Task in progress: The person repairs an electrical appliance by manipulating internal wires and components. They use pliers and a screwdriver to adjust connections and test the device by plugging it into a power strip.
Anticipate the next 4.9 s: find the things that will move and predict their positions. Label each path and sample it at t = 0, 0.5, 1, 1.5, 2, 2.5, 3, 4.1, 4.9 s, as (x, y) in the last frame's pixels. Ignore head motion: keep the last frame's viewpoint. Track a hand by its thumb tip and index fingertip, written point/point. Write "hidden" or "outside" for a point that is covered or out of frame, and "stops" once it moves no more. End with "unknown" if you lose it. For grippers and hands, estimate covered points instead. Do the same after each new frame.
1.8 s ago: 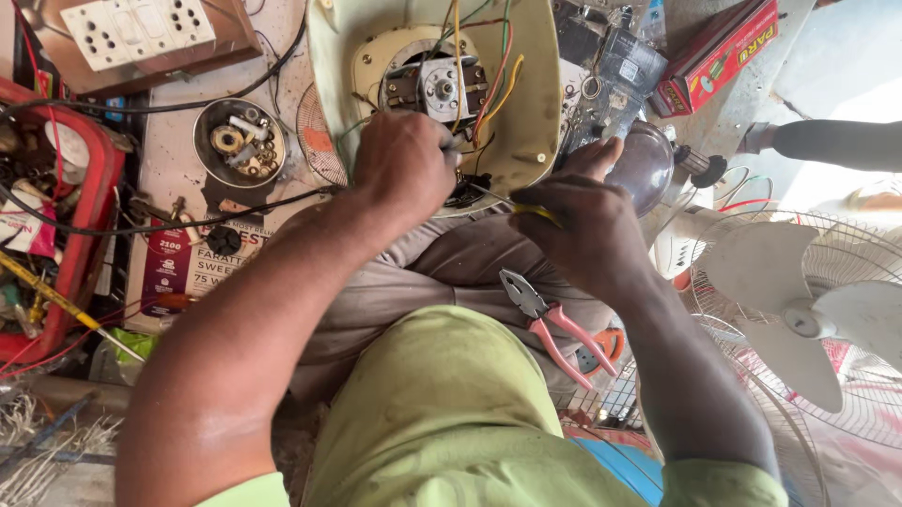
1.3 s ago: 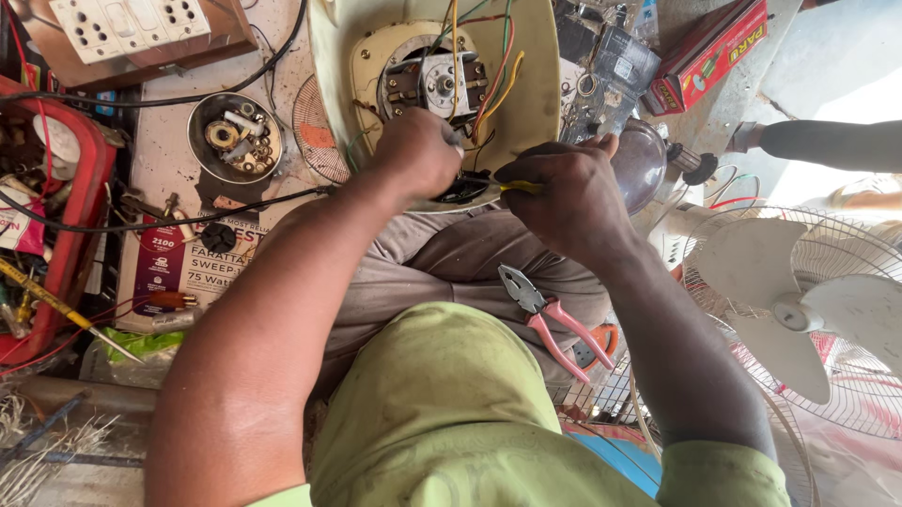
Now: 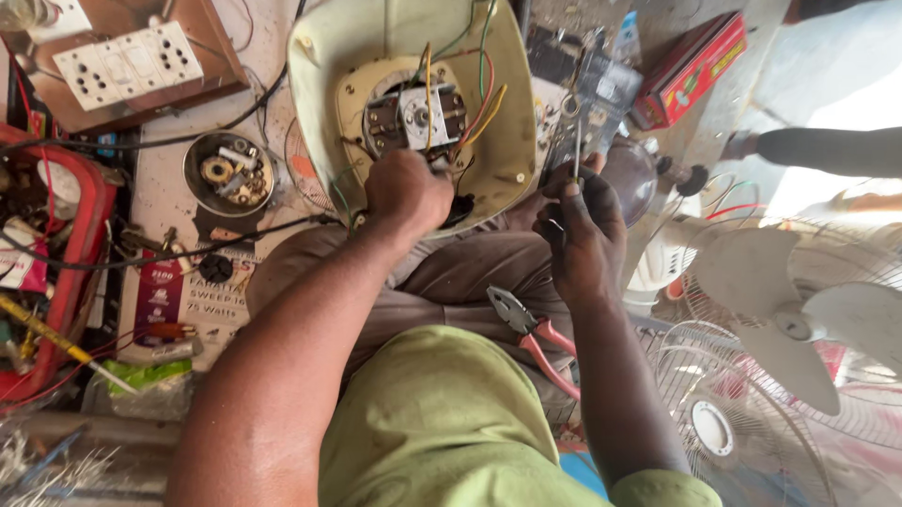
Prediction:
cream appliance housing with motor: (416, 110) (407, 109) (414, 114) (419, 123) (417, 108) (417, 108) (417, 108) (417, 108) (443, 122)
yellow utility knife: (576, 172) (537, 188) (528, 200) (532, 211) (606, 163) outside hidden (472, 157) (466, 172)
bunch of green, red and yellow wires: (482, 101) (482, 101) (482, 101) (482, 101) (482, 101) (485, 97) (494, 100) (495, 106) (499, 113)
left hand: (445, 179)/(416, 187) (426, 179)/(407, 182) (433, 189)/(415, 194) (442, 210)/(428, 214) (397, 188)/(406, 172) (411, 113)/(400, 86) (466, 147)/(469, 131) (395, 269)/(392, 261) (452, 226)/(460, 212)
right hand: (573, 186)/(568, 173) (533, 200)/(532, 184) (527, 207)/(534, 170) (511, 212)/(517, 170) (585, 175)/(610, 149) outside (507, 136)/(499, 139) (463, 189)/(478, 178) (466, 194)/(482, 185)

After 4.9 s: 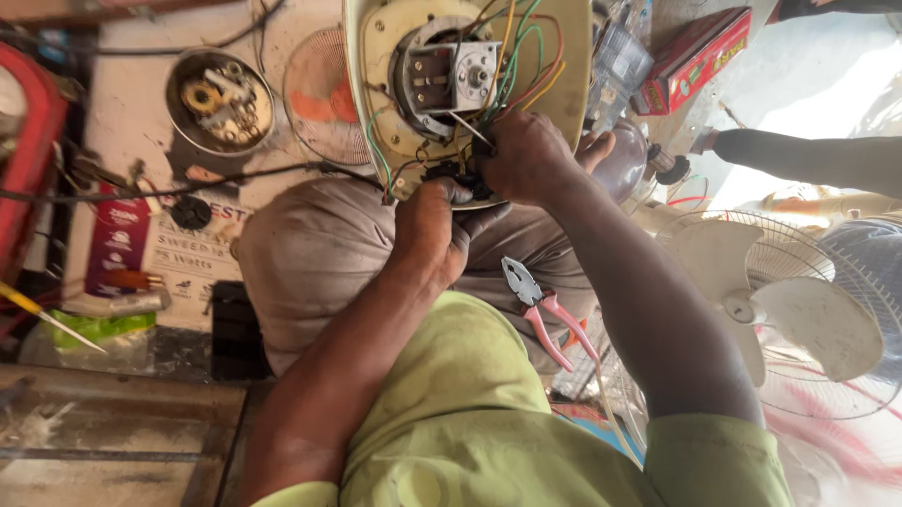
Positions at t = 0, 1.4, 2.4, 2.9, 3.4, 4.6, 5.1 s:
long screwdriver with green handle and yellow shaft: (14, 296) (14, 296) (14, 296) (14, 296) hidden (659, 45) (587, 42)
black power cord: (233, 179) (147, 208) (156, 214) (193, 221) (116, 265) stops
left hand: (463, 190)/(470, 176) (352, 207)/(351, 189) (379, 212)/(386, 192) (394, 256)/(398, 228) (132, 228)/(114, 200) (496, 134)/(511, 102) (477, 86)/(493, 47)
right hand: (478, 159)/(493, 151) (518, 107)/(504, 94) (435, 212)/(439, 202) (466, 235)/(448, 222) (582, 187)/(582, 169) (787, 173)/outside (701, 39)/outside

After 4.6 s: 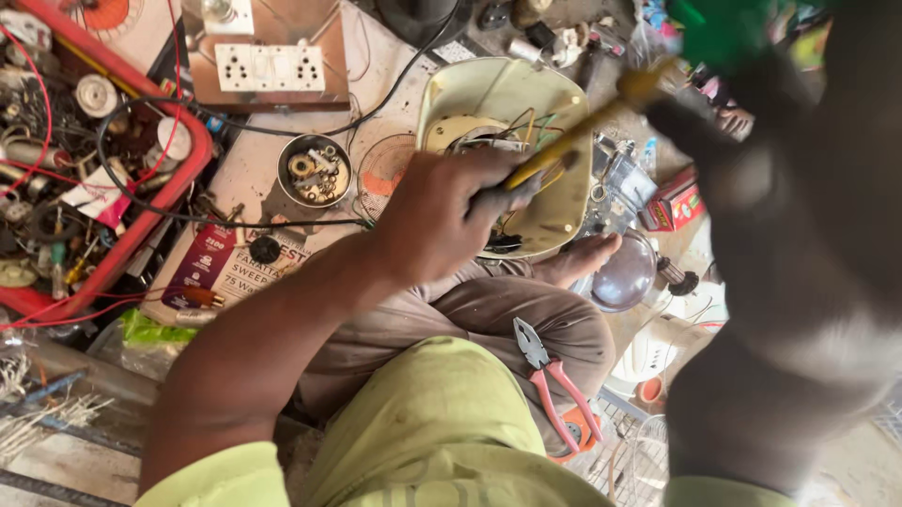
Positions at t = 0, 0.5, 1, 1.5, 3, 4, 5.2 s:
long screwdriver with green handle and yellow shaft: (599, 115) (578, 126) (565, 119) (524, 138) (615, 112) (587, 120) (615, 117)
left hand: (511, 199)/(523, 177) (502, 177)/(517, 152) (505, 177)/(521, 145) (383, 213)/(384, 205) (425, 183)/(435, 148) (422, 193)/(435, 155) (417, 197)/(427, 160)
right hand: (679, 188)/(745, 81) (637, 126)/(723, 50) (652, 140)/(737, 61) (677, 26)/outside (532, 127)/(567, 99) (531, 147)/(547, 101) (543, 141)/(558, 116)

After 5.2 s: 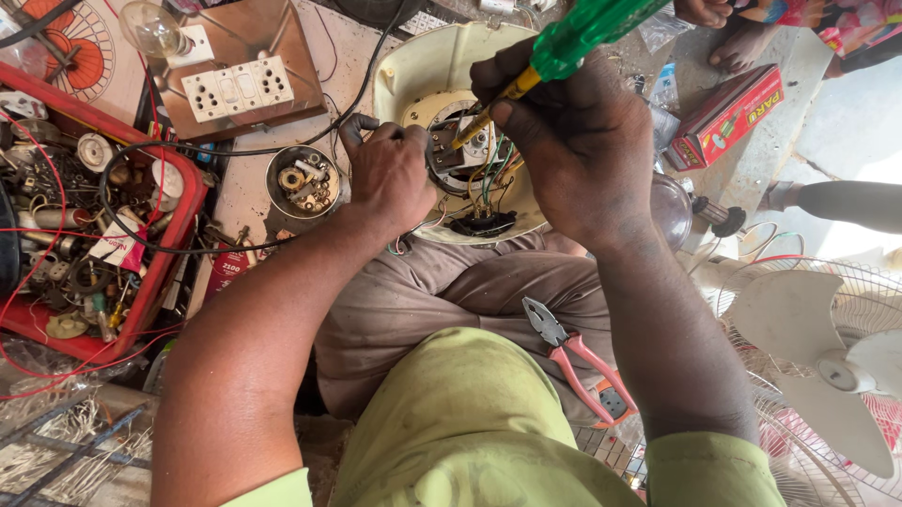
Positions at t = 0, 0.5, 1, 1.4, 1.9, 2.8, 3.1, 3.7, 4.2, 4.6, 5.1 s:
long screwdriver with green handle and yellow shaft: (521, 85) (531, 81) (524, 81) (511, 89) (524, 110) (485, 87) (474, 99) (485, 101) (460, 117) (470, 110) (429, 122)
left hand: (411, 184)/(415, 144) (419, 184)/(413, 142) (410, 177)/(412, 141) (412, 174)/(418, 141) (419, 171)/(427, 138) (423, 163)/(437, 141) (424, 167)/(438, 144) (425, 165)/(440, 148) (423, 157)/(437, 150) (425, 158)/(436, 145) (435, 157)/(438, 137)
right hand: (500, 109)/(508, 78) (502, 107)/(511, 79) (494, 109)/(507, 81) (461, 108)/(490, 59) (483, 113)/(499, 54) (467, 83)/(525, 36) (528, 77)/outside (544, 50)/outside (529, 86)/(550, 23) (509, 72)/outside (531, 63)/outside

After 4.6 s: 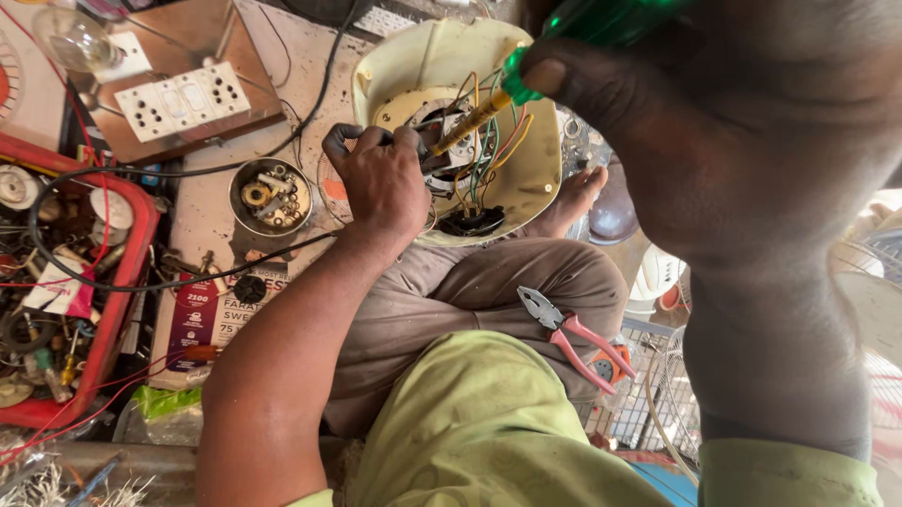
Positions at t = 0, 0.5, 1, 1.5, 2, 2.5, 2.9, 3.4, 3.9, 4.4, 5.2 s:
long screwdriver with green handle and yellow shaft: (490, 107) hidden hidden hidden hidden (586, 242) (623, 191) (567, 118) stops
black power cord: (197, 279) (197, 279) (193, 280) (197, 289) (203, 276) (216, 276) (184, 280) (214, 274) (224, 273) stops
bunch of green, red and yellow wires: (500, 144) (500, 144) (500, 144) (500, 144) (510, 123) (513, 130) (513, 130) (513, 130) (516, 134) (510, 126) (506, 136)
left hand: (400, 158)/(411, 144) (411, 156)/(412, 135) (402, 245)/(383, 219) (377, 183)/(378, 161) (401, 202)/(403, 186) (410, 204)/(424, 185) (400, 235)/(388, 207) (417, 247)/(424, 237) (510, 337)/(516, 318) (487, 342)/(489, 324) (494, 344)/(495, 329)
right hand: (556, 67)/outside (563, 57)/outside (743, 133)/(792, 61) (501, 193)/(501, 169) (503, 158)/(506, 148) (559, 247)/(555, 227) (599, 214)/(593, 203) (602, 120)/(595, 113) (535, 120)/(533, 106) (516, 136)/(522, 97) (532, 149)/(508, 143)

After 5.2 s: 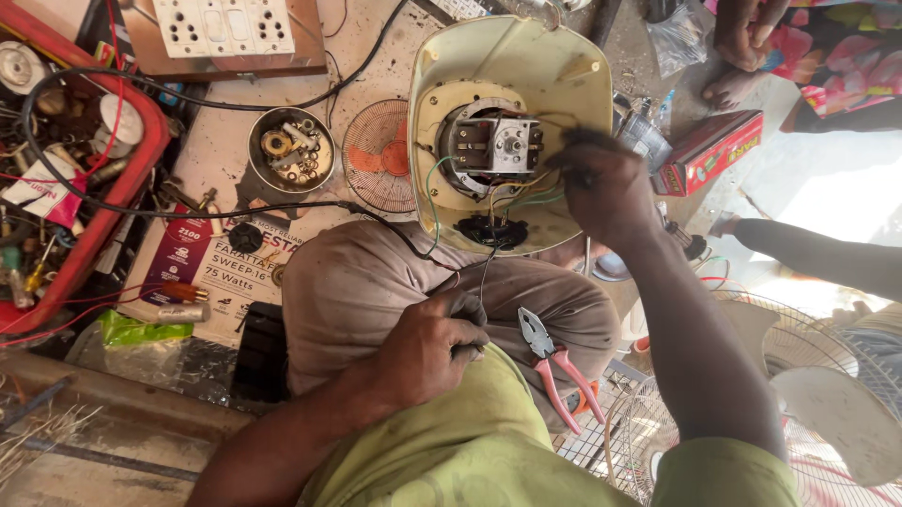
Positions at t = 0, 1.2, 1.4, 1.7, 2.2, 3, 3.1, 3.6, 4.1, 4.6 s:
bunch of green, red and yellow wires: (552, 158) (570, 160) (573, 154) (562, 161) (572, 171) (565, 171) (565, 171) (566, 169) (565, 167) (560, 164)
left hand: (479, 356)/(484, 341) (482, 348)/(489, 336) (481, 347)/(488, 333) (484, 346)/(489, 328) (489, 240)/(500, 219) (505, 237)/(509, 223) (506, 237)/(511, 224) (509, 242)/(513, 234) (496, 241)/(497, 218) (427, 110)/(422, 91)
right hand: (566, 173)/(544, 160) (493, 203)/(500, 182) (492, 202)/(496, 188) (553, 206)/(550, 197) (615, 198)/(617, 185) (535, 234)/(533, 225) (534, 236)/(533, 226) (533, 243)/(532, 231) (525, 241)/(521, 230) (595, 209)/(596, 175)

